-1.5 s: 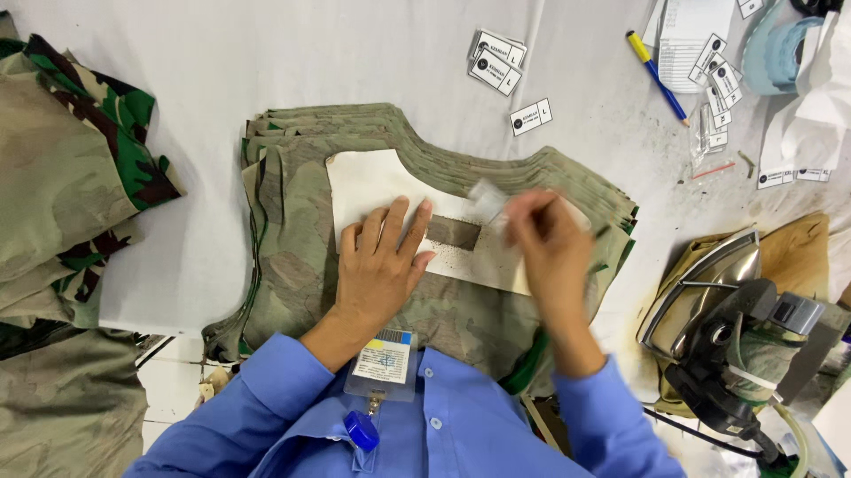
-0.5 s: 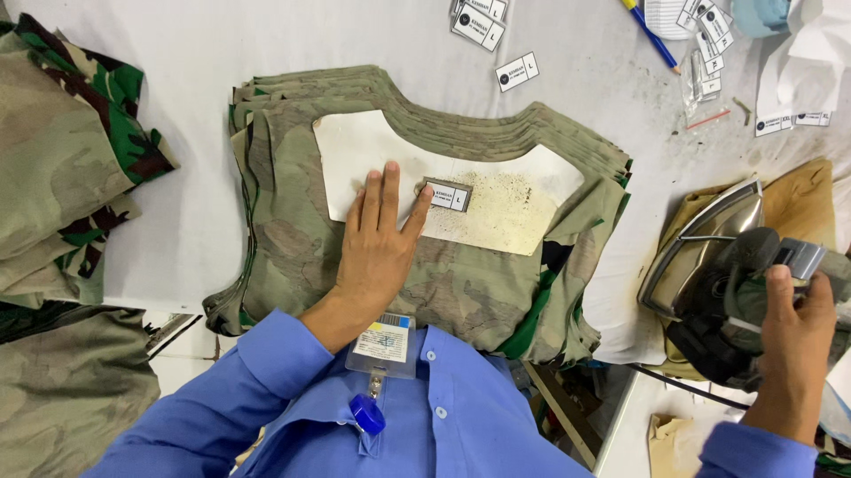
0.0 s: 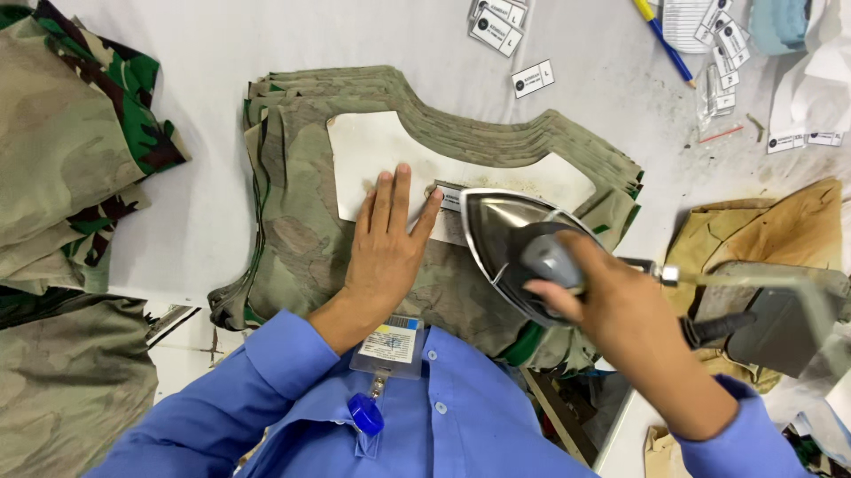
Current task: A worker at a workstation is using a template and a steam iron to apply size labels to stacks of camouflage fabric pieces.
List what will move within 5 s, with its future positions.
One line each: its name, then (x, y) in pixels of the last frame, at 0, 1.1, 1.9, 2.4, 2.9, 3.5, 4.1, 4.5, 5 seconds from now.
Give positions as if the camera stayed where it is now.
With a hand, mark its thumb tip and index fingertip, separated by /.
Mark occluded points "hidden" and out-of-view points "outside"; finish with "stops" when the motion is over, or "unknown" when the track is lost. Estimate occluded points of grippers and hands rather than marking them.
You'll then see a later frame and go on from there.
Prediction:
white cardboard neckline template: (449, 189) (456, 194) (334, 7) stops
steam iron: (545, 255) (766, 323) (756, 315) (536, 238) (505, 247) (783, 329) (776, 405) (776, 405) hidden
white size label: (451, 198) (450, 198) (450, 198) (450, 198) (450, 198) (450, 198) (453, 194) (365, 307) hidden
stack of camouflage fabric pieces: (432, 246) (432, 246) (432, 246) (432, 246) (432, 246) (424, 227) (428, 235) (418, 321) (182, 90)
left hand: (414, 223)/(441, 192) (348, 148)/(339, 147) (433, 241)/(432, 199) (412, 242)/(403, 207) (329, 236)/(314, 206) (193, 334)/(221, 286) (276, 341)/(266, 318) outside/(51, 469) unknown
right hand: (541, 292)/(564, 250) (831, 312)/(837, 307) (830, 311)/(826, 314) (540, 289)/(565, 234) (507, 278)/(525, 239) (839, 302)/outside (529, 381)/(542, 357) (643, 419)/(641, 404) unknown

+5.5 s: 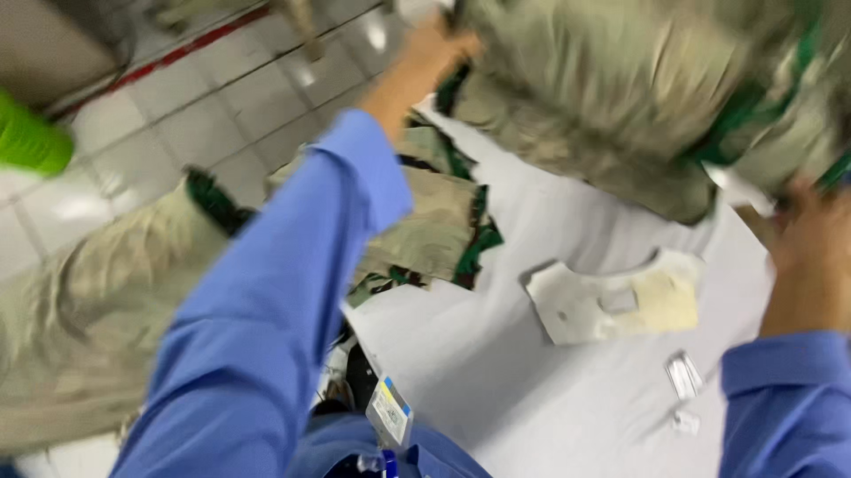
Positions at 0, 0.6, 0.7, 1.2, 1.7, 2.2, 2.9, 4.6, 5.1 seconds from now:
stack of camouflage fabric pieces: (652, 80) (550, 205) stops
stack of camouflage fabric pieces: (100, 319) (100, 319) (100, 319) (88, 305) (151, 267) (125, 279) (166, 315) hidden (280, 324)
left hand: (488, 46)/(477, 20) (27, 427)/outside outside outside (6, 418)/(59, 393) outside/(45, 423) outside/(95, 438) unknown
right hand: (736, 216)/(794, 174) (467, 335)/(461, 321) (336, 369)/(325, 372) outside/(46, 448) (104, 396)/(117, 389) (68, 387)/(85, 372) (228, 391)/(246, 396) unknown

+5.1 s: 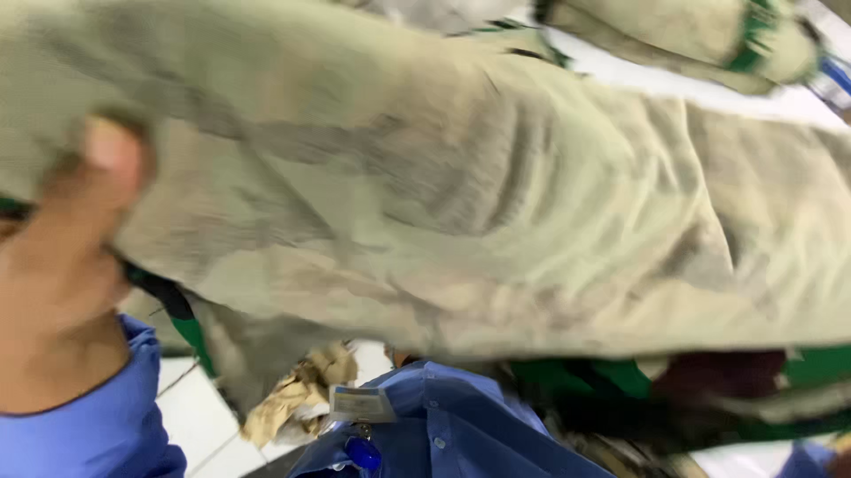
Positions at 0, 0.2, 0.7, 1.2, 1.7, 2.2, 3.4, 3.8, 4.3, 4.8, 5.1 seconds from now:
stack of camouflage fabric pieces: (439, 199) (669, 291) (788, 366) (632, 332) (663, 307) (689, 316) (674, 333) (666, 316) (675, 311) (643, 329) (648, 326)
left hand: (125, 154)/(133, 111) (554, 108)/(545, 79) (614, 258)/(611, 222) (501, 317)/(487, 315) (567, 267)/(548, 248) (604, 271)/(623, 249) (651, 248)/(652, 242) (675, 210)/(684, 202) (648, 305)/(696, 268) (570, 317)/(616, 303) (655, 248)/(665, 232)

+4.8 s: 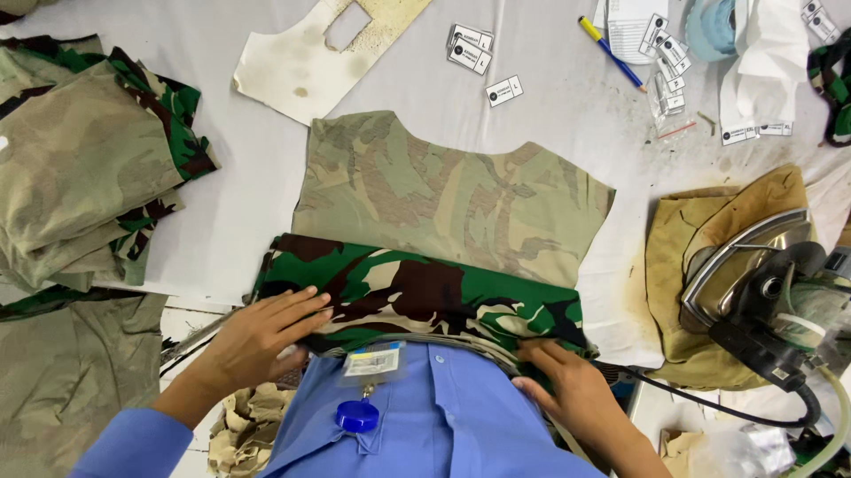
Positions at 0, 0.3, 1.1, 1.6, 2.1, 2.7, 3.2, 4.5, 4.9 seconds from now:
white cardboard neckline template: (332, 40) (332, 40) (330, 14) (454, 186) (450, 182) stops
white size label: (504, 90) (504, 90) (504, 90) (504, 90) (504, 90) (505, 89) (534, 106) (451, 180) (449, 186)
left hand: (311, 356)/(336, 316) (358, 201)/(358, 173) (261, 67)/(229, 48) (372, 163)/(358, 136) (433, 208)/(429, 158) (435, 206)/(430, 155) (435, 208)/(430, 157) (425, 216)/(435, 172) (423, 222)/(433, 175)
right hand: (517, 378)/(516, 355) (528, 243)/(522, 221) (550, 199)/(555, 178) (550, 189)/(560, 197) (535, 180)/(564, 184) (514, 95)/(527, 86) (540, 124)/(552, 123) (472, 207)/(461, 185) (811, 264)/(825, 293)

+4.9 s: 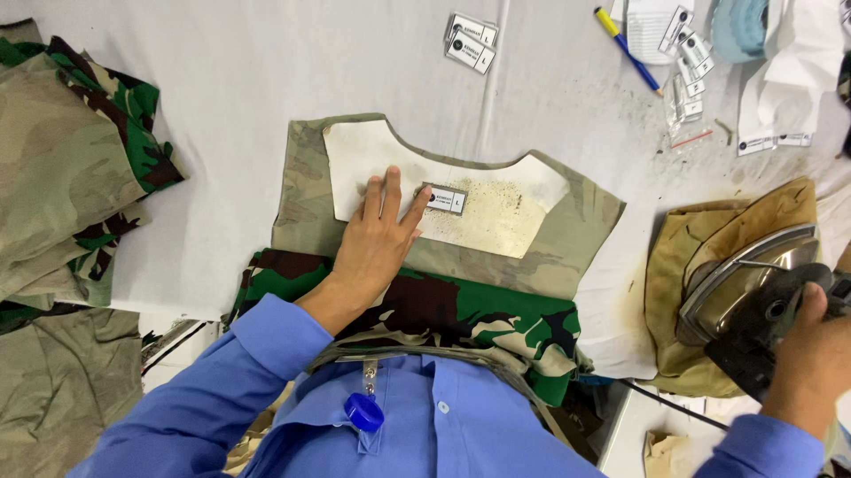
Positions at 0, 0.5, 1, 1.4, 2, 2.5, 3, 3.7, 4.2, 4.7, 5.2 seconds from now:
white cardboard neckline template: (445, 197) (445, 197) (445, 197) (445, 197) (444, 199) (352, 14) stops
steam iron: (761, 308) (723, 302) (512, 237) (502, 232) (758, 308) (758, 301) stops
left hand: (417, 236)/(428, 190) (415, 237)/(426, 194) (415, 236)/(426, 195) (400, 217)/(394, 172) (334, 154)/(332, 146) (242, 209)/(225, 186) (269, 253)/(272, 247) (103, 293)/(138, 324) (128, 298)/(153, 274) (137, 292)/(151, 272) (133, 296)/(164, 295)
right hand: (815, 286)/(825, 313) (758, 284)/(776, 281) (502, 266)/(508, 221) (491, 264)/(498, 227) (835, 284)/(837, 287) (607, 271)/(613, 252) (591, 297)/(598, 316) (588, 386)/(551, 349) (609, 365)/(591, 353) (600, 354)/(581, 344) (602, 354)/(584, 361)

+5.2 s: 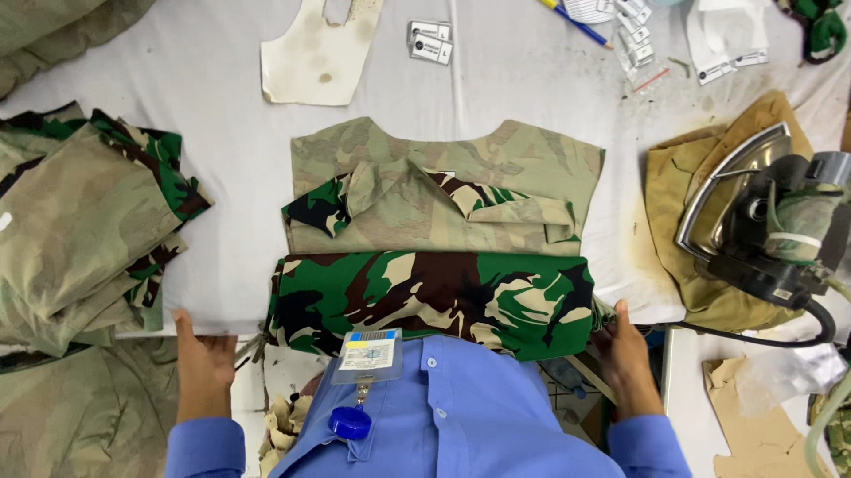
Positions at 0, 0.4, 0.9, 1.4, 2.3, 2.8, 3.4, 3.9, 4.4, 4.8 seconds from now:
white cardboard neckline template: (323, 46) (323, 46) (323, 46) (323, 46) (323, 46) (323, 46) (323, 46) (323, 46) (445, 193) (439, 180)
stack of camouflage fabric pieces: (436, 252) (438, 248) (431, 241) (429, 241) (433, 244) (438, 239) (430, 229) (437, 245) stops
left hand: (177, 316)/(204, 317) (353, 221)/(335, 204) (337, 148)/(333, 136) (353, 143)/(337, 138) (356, 147)/(359, 135) (396, 212)/(396, 172) (346, 161)/(336, 134) (287, 76)/(248, 71) (355, 173)/(350, 162) (383, 155)/(369, 135)
right hand: (623, 308)/(610, 323) (523, 226)/(527, 207) (568, 141)/(572, 121) (551, 158)/(556, 158) (507, 222)/(510, 214) (513, 171)/(499, 146) (362, 300)/(357, 303) (495, 120)/(490, 92) (604, 151)/(558, 143) (532, 162)/(537, 169)

